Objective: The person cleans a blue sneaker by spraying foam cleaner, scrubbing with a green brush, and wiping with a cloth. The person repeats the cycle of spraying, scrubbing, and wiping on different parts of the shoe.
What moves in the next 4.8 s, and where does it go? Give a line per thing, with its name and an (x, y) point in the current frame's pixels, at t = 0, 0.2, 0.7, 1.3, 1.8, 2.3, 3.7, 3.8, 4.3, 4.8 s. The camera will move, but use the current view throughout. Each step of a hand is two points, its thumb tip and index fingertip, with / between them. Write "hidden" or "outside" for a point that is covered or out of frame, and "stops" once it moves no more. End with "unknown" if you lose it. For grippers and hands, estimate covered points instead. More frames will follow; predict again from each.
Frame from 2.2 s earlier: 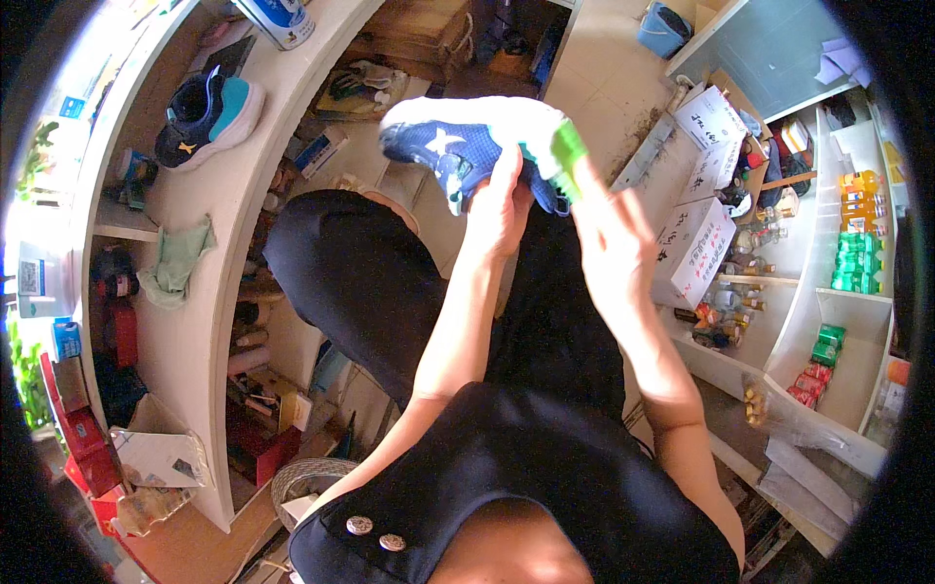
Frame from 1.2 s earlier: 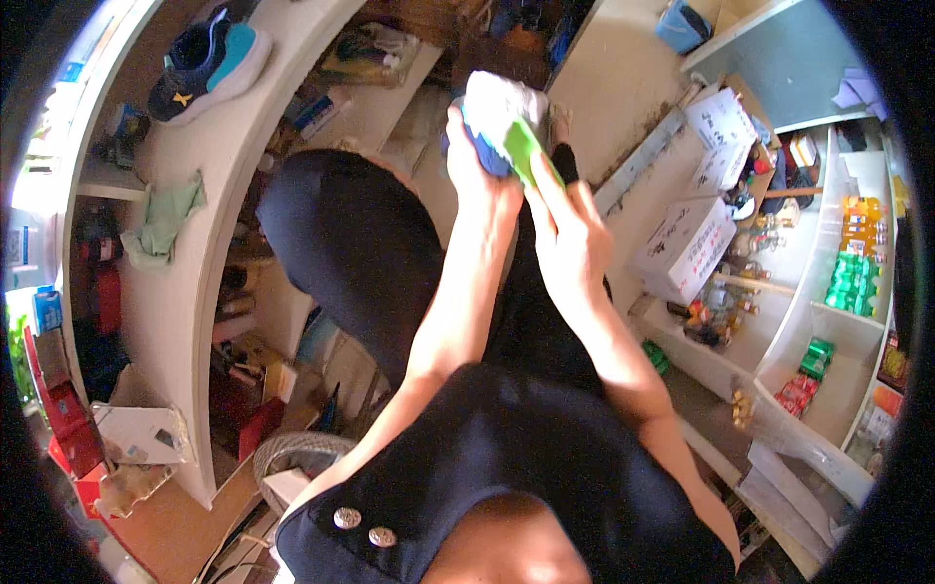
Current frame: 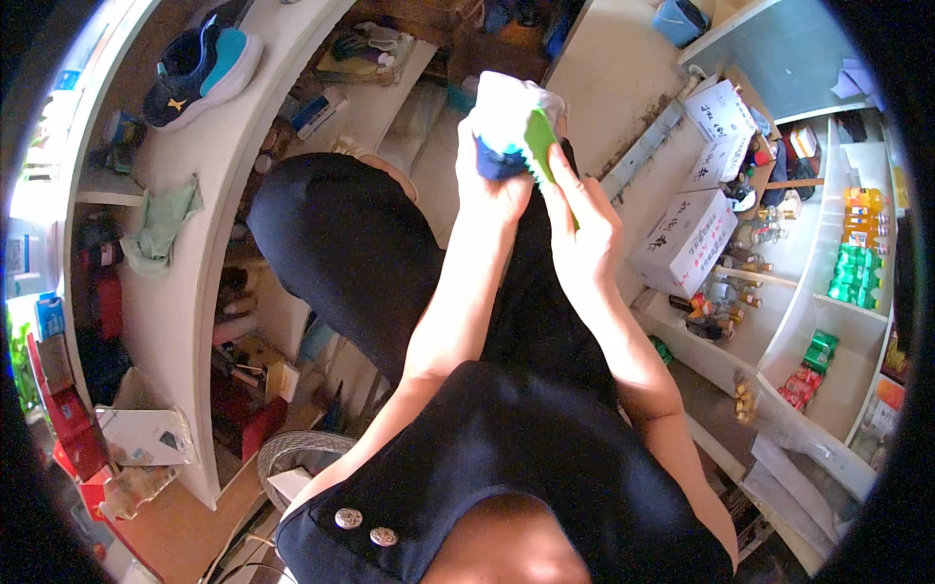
blue sneaker with white sole: (508, 123) (475, 119) (463, 108) (457, 107) (537, 105) (522, 104) (548, 114) (585, 148) (521, 102) (518, 102)
green scrubbing brush: (545, 152) (550, 146) (561, 110) (581, 149) (599, 108) (606, 164) (588, 117) (600, 35) (624, 160) (584, 119)
left hand: (469, 110)/(495, 91) (468, 102)/(498, 96) (520, 116)/(513, 128) (516, 110)/(528, 123) (576, 162)/(564, 123) (545, 141)/(534, 103) (549, 148)/(545, 98) (572, 175)/(577, 132) (533, 135)/(528, 106) (542, 138)/(522, 106)
right hand: (552, 180)/(561, 140) (558, 189)/(564, 145) (579, 161)/(581, 122) (593, 187)/(593, 151) (612, 133)/(591, 100) (628, 200)/(619, 160) (619, 167)/(607, 123) (625, 77)/(617, 36) (630, 214)/(632, 160) (587, 187)/(590, 134)

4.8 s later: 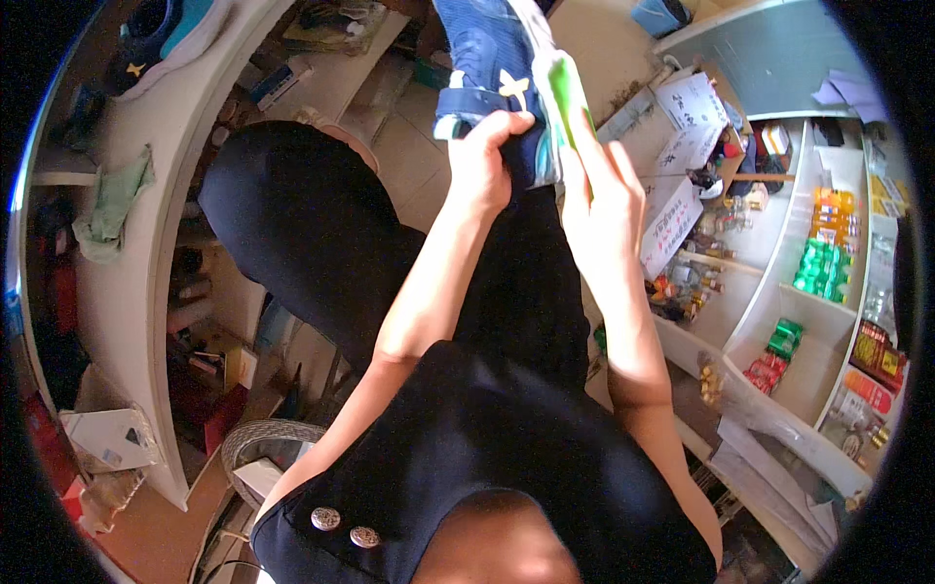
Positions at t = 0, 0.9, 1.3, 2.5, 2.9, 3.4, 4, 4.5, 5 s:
blue sneaker with white sole: (500, 80) (526, 96) (559, 113) (542, 106) (517, 99) (446, 63) (462, 84) (482, 105) (505, 112)
green scrubbing brush: (568, 102) (585, 120) (619, 42) (614, 96) (580, 68) (580, 214) (539, 92) (550, 100) (568, 125)
left hand: (522, 118)/(502, 85) (545, 150)/(542, 109) (565, 168)/(552, 120) (544, 155)/(534, 95) (527, 145)/(516, 95) (444, 84)/(443, 49) (475, 105)/(452, 69) (450, 96)/(467, 80) (455, 102)/(476, 88)
right hand: (566, 171)/(575, 118) (584, 153)/(597, 96) (622, 103)/(626, 46) (605, 151)/(617, 102) (584, 136)/(585, 84) (582, 252)/(589, 211) (534, 159)/(546, 107) (536, 152)/(557, 104) (548, 170)/(567, 145)

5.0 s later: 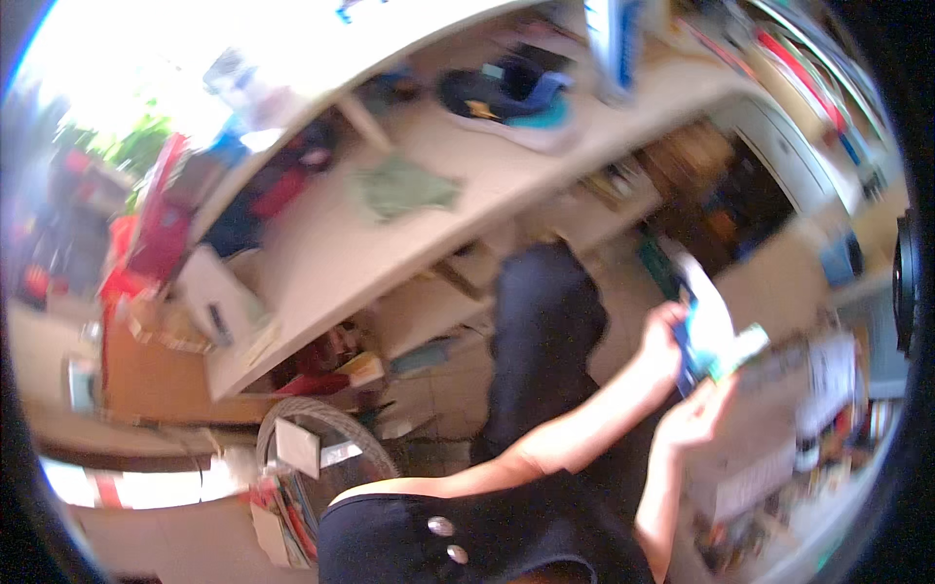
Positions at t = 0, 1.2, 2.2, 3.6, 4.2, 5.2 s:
blue sneaker with white sole: (701, 321) (708, 333) (737, 311) (753, 340) (741, 319) (728, 331)
green scrubbing brush: (738, 355) (759, 349) (817, 349) (841, 302) (809, 310) (751, 354)
left hand: (673, 295)/(691, 291) (665, 364)/(696, 335) (722, 350)/(727, 329) (739, 383)/(752, 350) (722, 342)/(733, 329) (673, 295)/(732, 311)
right hand: (708, 383)/(730, 370) (772, 305)/(755, 281) (804, 391)/(813, 349) (791, 333)/(848, 287) (790, 340)/(817, 303) (741, 390)/(748, 363)

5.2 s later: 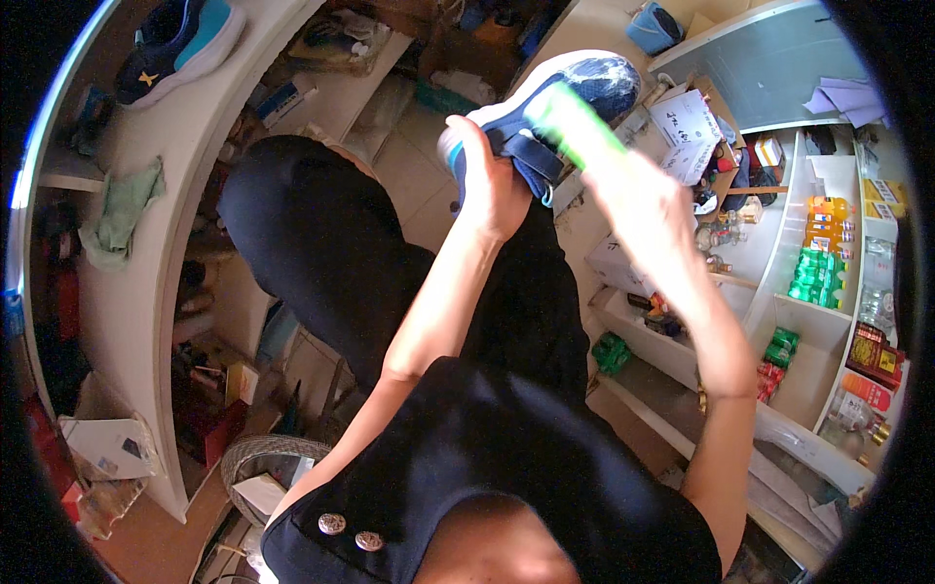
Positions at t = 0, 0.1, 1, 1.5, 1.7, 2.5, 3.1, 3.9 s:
blue sneaker with white sole: (538, 120) (534, 116) (554, 106) (533, 88) (501, 85) (506, 95) (523, 103) (477, 99)
green scrubbing brush: (581, 131) (579, 137) (582, 113) (519, 146) (586, 161) (540, 159) (615, 166) (586, 178)
left hand: (442, 112)/(534, 98) (438, 112)/(530, 95) (430, 135)/(537, 97) (399, 112)/(502, 86) (392, 97)/(483, 70) (449, 109)/(485, 92) (452, 114)/(491, 100) (427, 116)/(443, 92)
right hand: (592, 174)/(584, 143) (585, 187)/(576, 157) (580, 171)/(573, 136) (541, 199)/(525, 157) (573, 201)/(575, 163) (564, 187)/(553, 156) (609, 194)/(611, 160) (580, 211)/(605, 167)

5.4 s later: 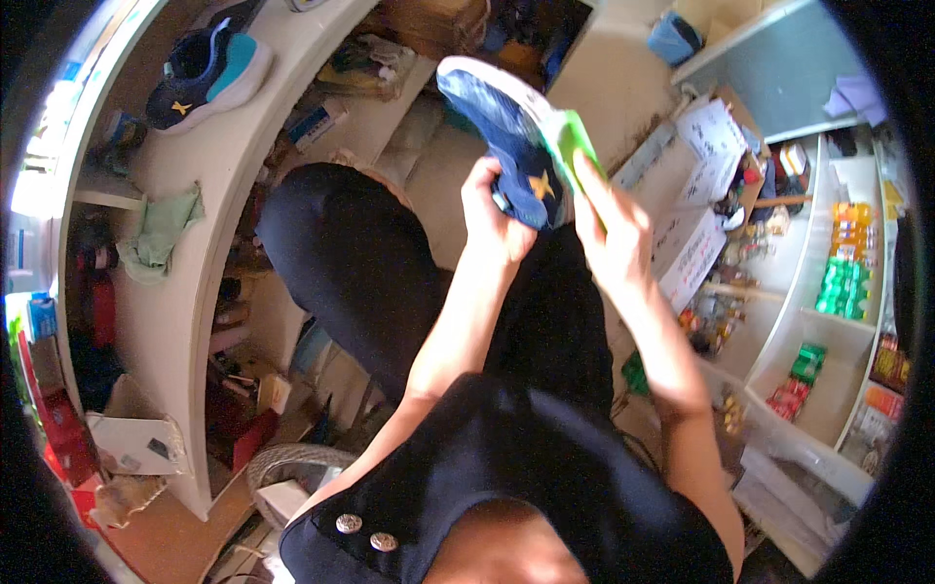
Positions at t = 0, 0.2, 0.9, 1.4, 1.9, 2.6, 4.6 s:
blue sneaker with white sole: (508, 140) (521, 134) (558, 158) (550, 154) (486, 163) (484, 165) (482, 173)
green scrubbing brush: (580, 158) (574, 113) (642, 106) (632, 91) (576, 143) (563, 101) (541, 96)
left hand: (502, 159)/(529, 137) (505, 163)/(526, 150) (530, 174)/(531, 174) (546, 172)/(547, 153) (552, 145)/(536, 126) (532, 138)/(522, 124) (538, 151)/(547, 135)
right hand: (575, 183)/(576, 144) (578, 168)/(575, 121) (650, 157)/(658, 110) (607, 134)/(632, 74) (573, 172)/(586, 132) (554, 149)/(566, 108) (541, 149)/(532, 117)

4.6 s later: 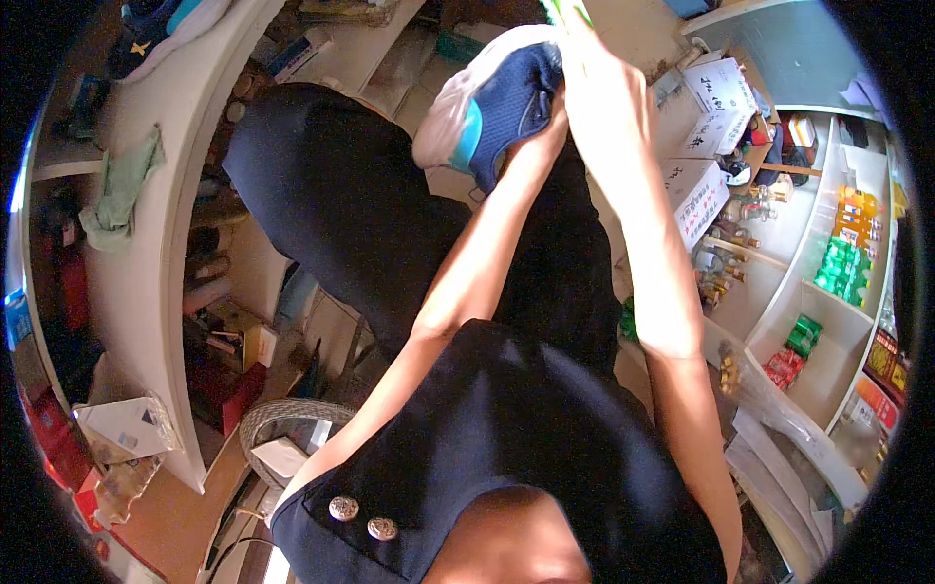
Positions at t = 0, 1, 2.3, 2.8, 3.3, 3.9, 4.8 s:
blue sneaker with white sole: (489, 105) (497, 108) (542, 127) (531, 118) (556, 139) (541, 110) (514, 100)
green scrubbing brush: (573, 20) (600, 45) (612, 57) (651, 71) (638, 86) (723, 43) (598, 126)
left hand: (555, 84)/(564, 70) (529, 72)/(550, 64) (642, 134)/(625, 114) (579, 107)/(577, 68) (644, 164)/(637, 131) (551, 89)/(600, 73) (471, 44)/(482, 52)
right hand: (569, 78)/(560, 43) (598, 87)/(595, 47) (675, 103)/(652, 73) (690, 103)/(680, 78) (673, 110)/(662, 88) (711, 91)/(706, 41) (592, 160)/(601, 105)

